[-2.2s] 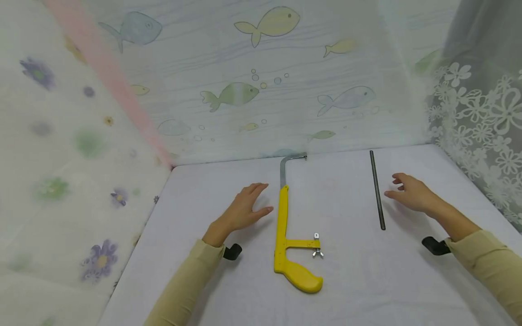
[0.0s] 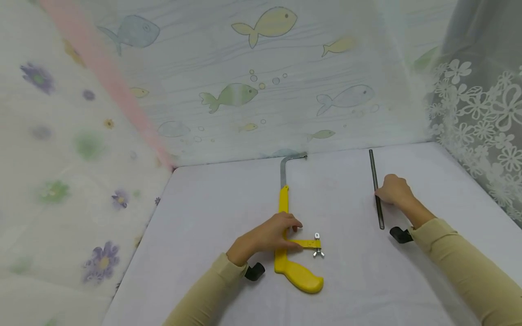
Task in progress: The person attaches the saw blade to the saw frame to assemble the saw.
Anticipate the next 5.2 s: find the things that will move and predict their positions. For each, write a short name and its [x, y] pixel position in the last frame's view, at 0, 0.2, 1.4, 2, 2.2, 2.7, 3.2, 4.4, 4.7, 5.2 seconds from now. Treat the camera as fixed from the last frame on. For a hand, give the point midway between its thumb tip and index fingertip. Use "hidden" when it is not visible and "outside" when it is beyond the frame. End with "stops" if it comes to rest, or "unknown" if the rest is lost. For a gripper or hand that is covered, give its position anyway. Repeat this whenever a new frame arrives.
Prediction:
thin dark metal saw blade: [376, 189] [376, 189] [376, 189] [376, 188] [374, 188] [358, 191] [349, 193] [335, 195] [333, 194] [330, 194]
left hand: [299, 239] [301, 241] [307, 248] stops
right hand: [381, 190] [381, 190] [377, 193] [376, 193] [373, 194] [357, 195] [347, 198] [335, 200] [333, 200] [329, 199]

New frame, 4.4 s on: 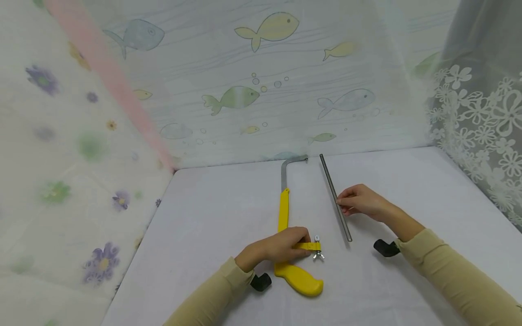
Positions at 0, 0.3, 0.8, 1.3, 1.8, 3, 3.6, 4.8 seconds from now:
thin dark metal saw blade: [335, 197] [334, 197] [330, 197] [327, 197] [325, 196] [324, 196] [321, 197] [313, 197]
right hand: [335, 202] [334, 202] [330, 201] [326, 201] [324, 200] [323, 203] [322, 204] [313, 207]

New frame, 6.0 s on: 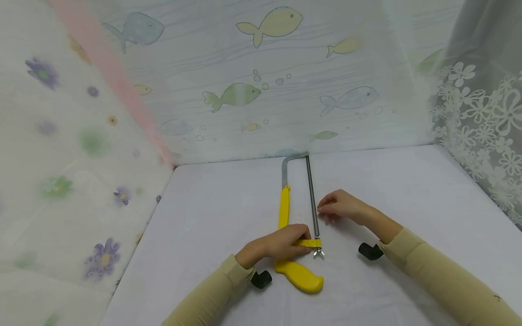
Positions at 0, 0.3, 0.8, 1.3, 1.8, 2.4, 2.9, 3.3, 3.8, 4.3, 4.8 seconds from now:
right hand: [316, 210] [319, 219] [322, 253] [321, 257] [321, 261] [320, 260] [324, 258] [322, 262] [318, 260] [321, 259] [322, 259]

